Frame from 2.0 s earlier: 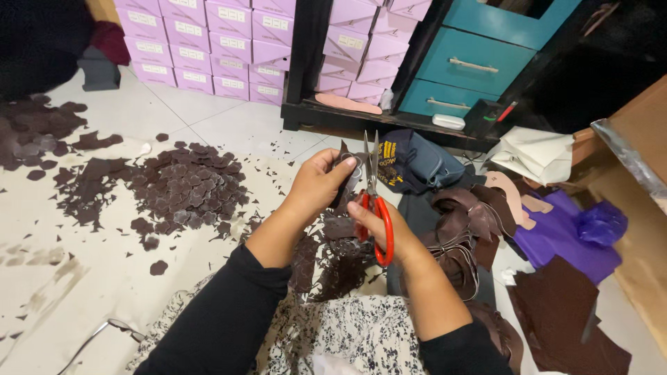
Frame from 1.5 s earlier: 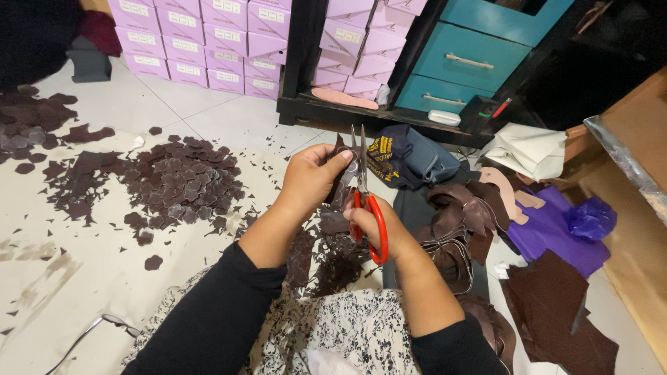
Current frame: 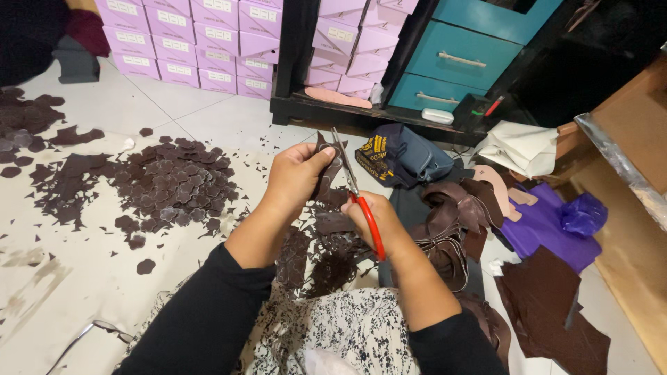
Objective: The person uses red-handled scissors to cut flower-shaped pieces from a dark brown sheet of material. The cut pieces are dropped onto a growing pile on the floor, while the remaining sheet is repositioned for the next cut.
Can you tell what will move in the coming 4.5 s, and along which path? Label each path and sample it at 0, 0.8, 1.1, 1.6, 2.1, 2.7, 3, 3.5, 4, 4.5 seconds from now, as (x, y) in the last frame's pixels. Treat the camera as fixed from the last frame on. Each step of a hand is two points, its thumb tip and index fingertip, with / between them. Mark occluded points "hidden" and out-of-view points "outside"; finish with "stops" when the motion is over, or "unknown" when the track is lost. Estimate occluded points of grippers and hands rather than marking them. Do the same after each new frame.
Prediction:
dark brown sheet with flower outlines: (330, 167) (337, 148) (327, 142) (318, 149) (313, 147) (312, 149) (309, 148) stops
left hand: (330, 150)/(335, 155) (343, 156)/(347, 173) (337, 149)/(338, 145) (331, 152)/(330, 153) (328, 150)/(326, 149) (330, 154)/(325, 152) (328, 152)/(325, 147) (320, 150)/(318, 148) (325, 152)/(326, 156) (327, 153)/(328, 159)

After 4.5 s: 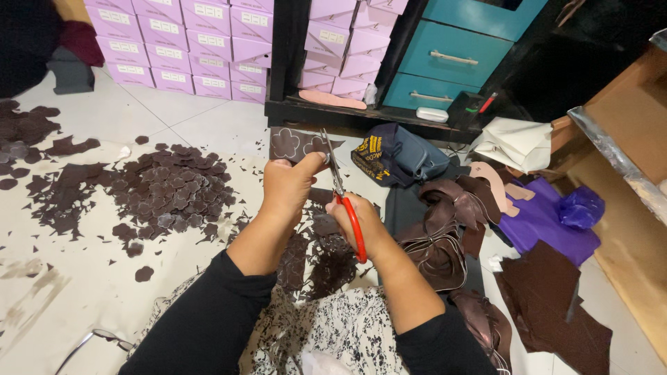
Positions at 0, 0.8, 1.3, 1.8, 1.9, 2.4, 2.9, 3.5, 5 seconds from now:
dark brown sheet with flower outlines: (302, 145) (306, 153) (299, 150) (295, 147) (293, 146) (297, 138) (305, 138) (304, 133) (314, 136)
left hand: (321, 155)/(322, 160) (325, 158)/(320, 155) (319, 152)/(316, 153) (315, 153)/(312, 160) (314, 151)/(308, 157) (318, 154)/(315, 150) (318, 157)/(318, 146) (314, 151)/(307, 130) (321, 154)/(321, 150)

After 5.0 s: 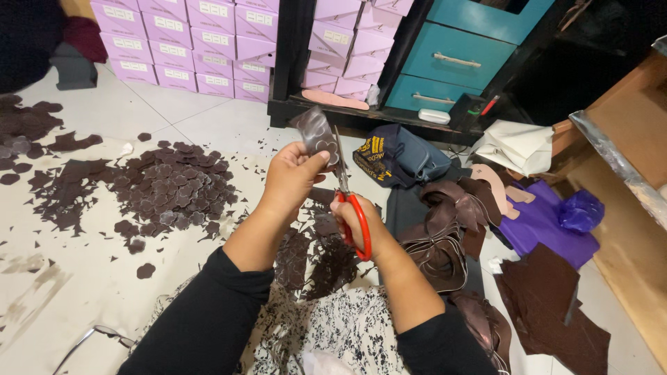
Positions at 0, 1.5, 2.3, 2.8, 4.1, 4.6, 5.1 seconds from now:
dark brown sheet with flower outlines: (318, 135) (325, 134) (328, 135) (321, 134) (336, 138) (336, 144) (331, 148)
left hand: (325, 153)/(325, 150) (324, 153)/(320, 154) (325, 153)/(325, 155) (322, 152)/(322, 154) (327, 150)/(324, 145) (322, 156)/(315, 144) (312, 157)/(310, 157)
right hand: (336, 205)/(339, 215) (337, 203)/(338, 213) (328, 204)/(328, 216) (326, 199)/(326, 214) (337, 206)/(343, 218) (344, 212)/(353, 224) (331, 210)/(337, 220)

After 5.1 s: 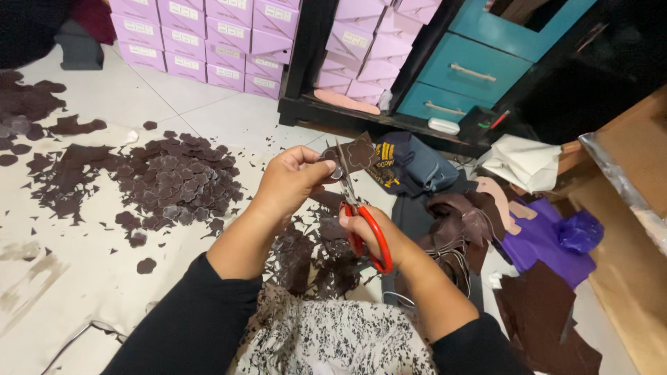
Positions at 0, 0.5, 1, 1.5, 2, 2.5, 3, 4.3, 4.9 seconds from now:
left hand: (330, 164)/(326, 164) (339, 163)/(334, 165) (340, 166)/(338, 168) (338, 163)/(338, 166) (340, 160)/(338, 162) (339, 160)/(340, 163) (338, 161)/(337, 164) (335, 162)/(336, 165) (339, 159)/(343, 161)

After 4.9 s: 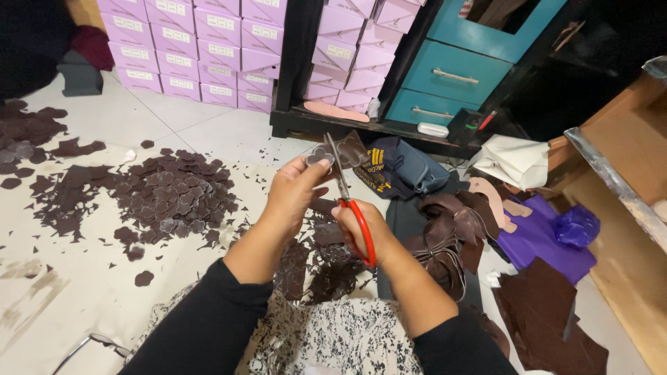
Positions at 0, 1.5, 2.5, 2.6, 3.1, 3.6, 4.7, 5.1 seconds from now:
dark brown sheet with flower outlines: (340, 154) (337, 166) (330, 163) (329, 165) (329, 168) (331, 169) (336, 174) (333, 178)
right hand: (335, 209)/(344, 226) (335, 214)/(339, 225) (335, 215)/(339, 226) (333, 216)/(338, 226) (333, 216)/(339, 226) (335, 218)/(339, 225) (334, 219)/(338, 226) (329, 224)/(334, 227)

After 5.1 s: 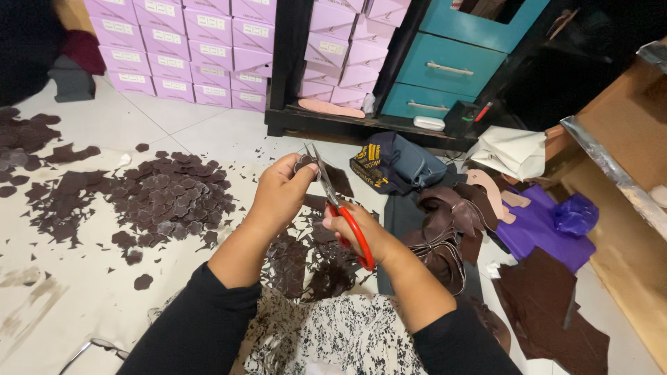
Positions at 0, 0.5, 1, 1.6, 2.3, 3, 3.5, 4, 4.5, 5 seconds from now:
left hand: (314, 166)/(320, 171) (314, 162)/(320, 164) (317, 168)/(321, 172) (319, 168)/(324, 172) (317, 167)/(316, 168) (318, 166)/(317, 165) (316, 165)/(316, 164) (318, 164)/(315, 167) (314, 162)/(312, 164) (307, 158)/(306, 157)

